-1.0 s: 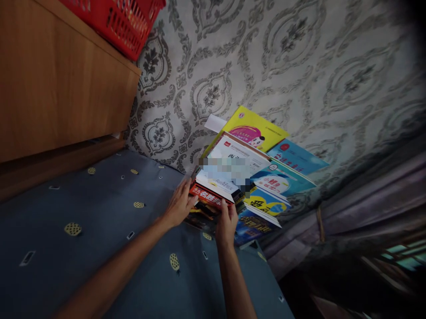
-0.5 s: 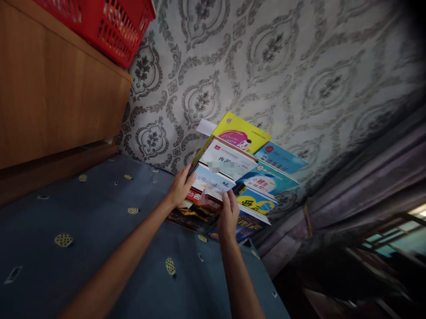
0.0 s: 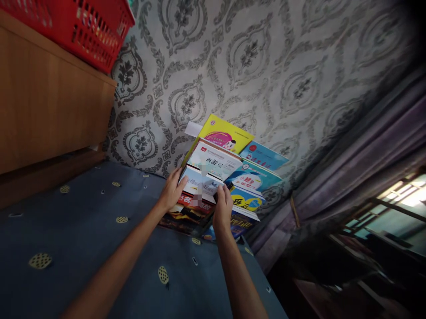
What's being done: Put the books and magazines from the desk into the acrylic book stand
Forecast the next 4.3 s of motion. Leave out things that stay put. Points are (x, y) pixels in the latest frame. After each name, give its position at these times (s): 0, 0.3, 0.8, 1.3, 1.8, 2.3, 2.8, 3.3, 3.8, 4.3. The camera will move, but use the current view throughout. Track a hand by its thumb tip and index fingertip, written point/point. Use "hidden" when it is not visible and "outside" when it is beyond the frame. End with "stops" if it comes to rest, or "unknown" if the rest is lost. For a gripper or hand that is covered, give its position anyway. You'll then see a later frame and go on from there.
left hand: (185, 176)/(184, 168) (184, 164)/(186, 161) (196, 156)/(196, 155) (195, 155)/(197, 153) (180, 154)/(184, 155) (189, 183)/(187, 167) (154, 173)/(163, 177) (150, 192)/(152, 200) (150, 199)/(151, 201) (152, 199)/(151, 201)
right hand: (220, 185)/(219, 180) (221, 186)/(220, 181) (218, 187)/(217, 181) (214, 190)/(213, 182) (211, 190)/(210, 183) (212, 190)/(211, 180) (204, 223)/(211, 210) (189, 238)/(197, 224) stops

